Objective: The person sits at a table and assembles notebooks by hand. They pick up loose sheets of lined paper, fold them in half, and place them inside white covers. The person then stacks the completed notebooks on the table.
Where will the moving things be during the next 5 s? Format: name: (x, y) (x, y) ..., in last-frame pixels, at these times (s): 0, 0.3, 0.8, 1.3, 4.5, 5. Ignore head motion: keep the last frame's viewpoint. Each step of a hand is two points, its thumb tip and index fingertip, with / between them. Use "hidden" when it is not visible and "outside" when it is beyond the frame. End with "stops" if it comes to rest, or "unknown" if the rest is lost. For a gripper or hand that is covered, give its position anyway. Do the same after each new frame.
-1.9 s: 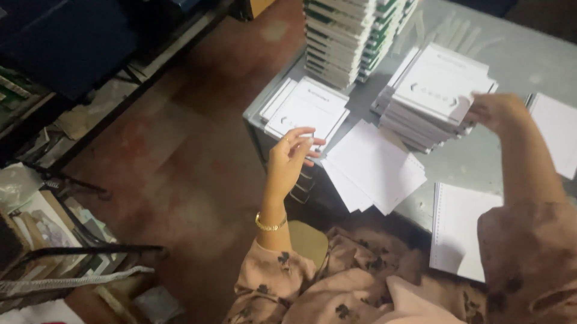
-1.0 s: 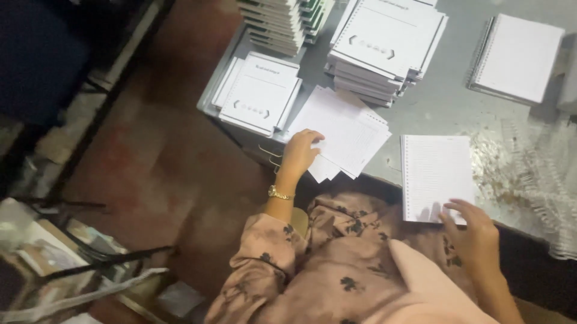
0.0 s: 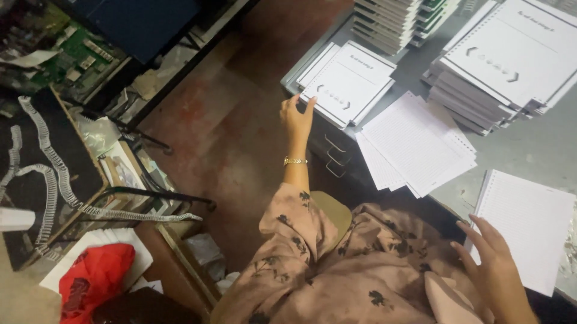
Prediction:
white notebook block with printed title page: (349, 82) (349, 81) (351, 80) (353, 84) hidden outside
left hand: (314, 99)/(300, 95) (314, 98)/(301, 93) (314, 94)/(305, 91) (316, 93)/(312, 86) (386, 151)/(416, 142) (390, 141)/(421, 143)
right hand: (455, 248)/(460, 224) (447, 251)/(450, 227) (449, 255)/(449, 231) (445, 252)/(444, 229) unknown

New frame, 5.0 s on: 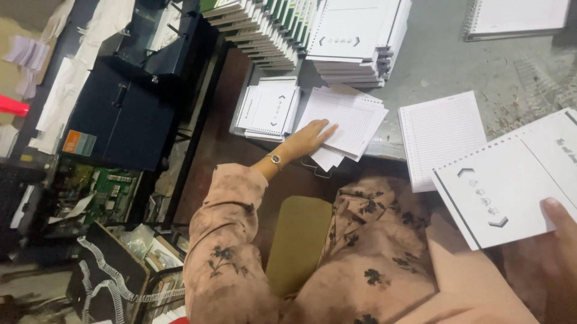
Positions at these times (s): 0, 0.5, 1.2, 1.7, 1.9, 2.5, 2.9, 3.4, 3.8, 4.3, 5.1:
white notebook block with printed title page: (516, 180) (522, 183) (512, 181) (512, 183) (506, 181) (503, 185) (506, 185) (507, 185) (516, 183) (555, 188) (459, 153)
loose sheet of lined paper: (344, 123) (347, 123) (347, 122) (349, 119) (346, 112) (348, 116) (348, 114) (346, 109) (352, 106) (430, 143) (404, 157)
left hand: (320, 136)/(337, 125) (321, 138)/(350, 144) (352, 154)/(348, 138) (330, 144)/(337, 119) (328, 136)/(343, 126) (354, 155)/(348, 134) (352, 146)/(344, 143) (331, 137)/(344, 125) (331, 131)/(325, 116) (431, 151)/(438, 137) (393, 187)/(395, 176)
right hand: (508, 214)/(505, 201) (549, 204)/(516, 192) (536, 203)/(526, 195) (528, 216)/(534, 202) (525, 216)/(536, 200) (525, 202)/(526, 199) (529, 203)/(542, 178) (530, 201)/(536, 196) (536, 201)/(551, 176) outside (474, 162)/(480, 140)

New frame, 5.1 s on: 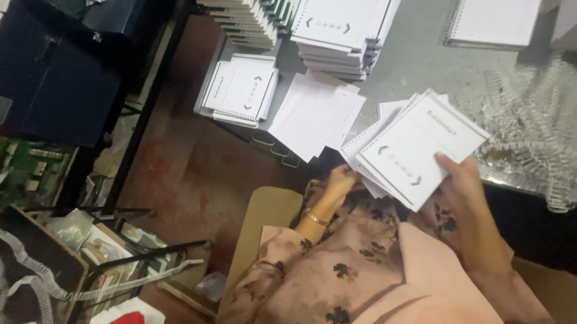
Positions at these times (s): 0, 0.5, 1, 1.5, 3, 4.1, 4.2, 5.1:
white notebook block with printed title page: (424, 148) (411, 164) (417, 148) (473, 167) (410, 131) (404, 140) (405, 137) (423, 136)
loose sheet of lined paper: (370, 148) (366, 148) (370, 136) (400, 179) hidden hidden hidden hidden
left hand: (359, 177)/(360, 167) (355, 164)/(366, 160) (393, 152)/(388, 143) (422, 220)/(430, 187) (370, 137)/(366, 118) (371, 142)/(369, 114) (368, 140)/(368, 115) (388, 136)/(383, 120)
right hand: (436, 158)/(442, 138) (426, 167)/(433, 150) (422, 224)/(410, 208) (487, 196)/(487, 177) (453, 146)/(455, 137) (419, 152)/(444, 116) (422, 151)/(445, 117) (432, 148)/(444, 129)

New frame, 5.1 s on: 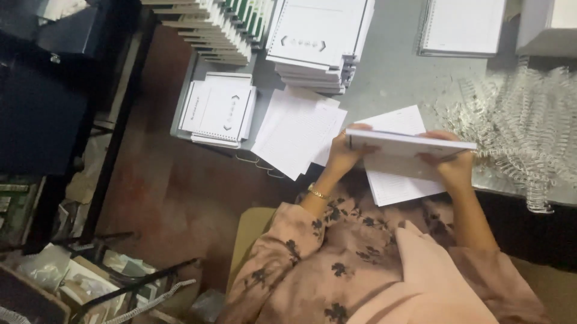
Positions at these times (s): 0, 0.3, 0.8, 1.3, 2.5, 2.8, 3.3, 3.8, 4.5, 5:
white notebook block with printed title page: (410, 148) (409, 147) (412, 153) (412, 153) (371, 129) (324, 17) (312, 18) (316, 29) stops
left hand: (376, 150)/(369, 133) (370, 149)/(367, 137) (410, 175)/(394, 135) (399, 165)/(377, 128) (317, 149)/(322, 141) (246, 133)/(248, 122) (262, 137)/(257, 125) (296, 154)/(285, 130) (287, 146)/(275, 127) (214, 137)/(220, 137)
right hand: (420, 158)/(429, 139) (423, 161)/(433, 149) (425, 162)/(435, 150) (429, 162)/(430, 153) (414, 139)/(413, 123) (368, 38)/(371, 27) (359, 4)/(366, 14) (322, 181)/(326, 185) (307, 184)/(308, 188) (263, 146)/(260, 139)

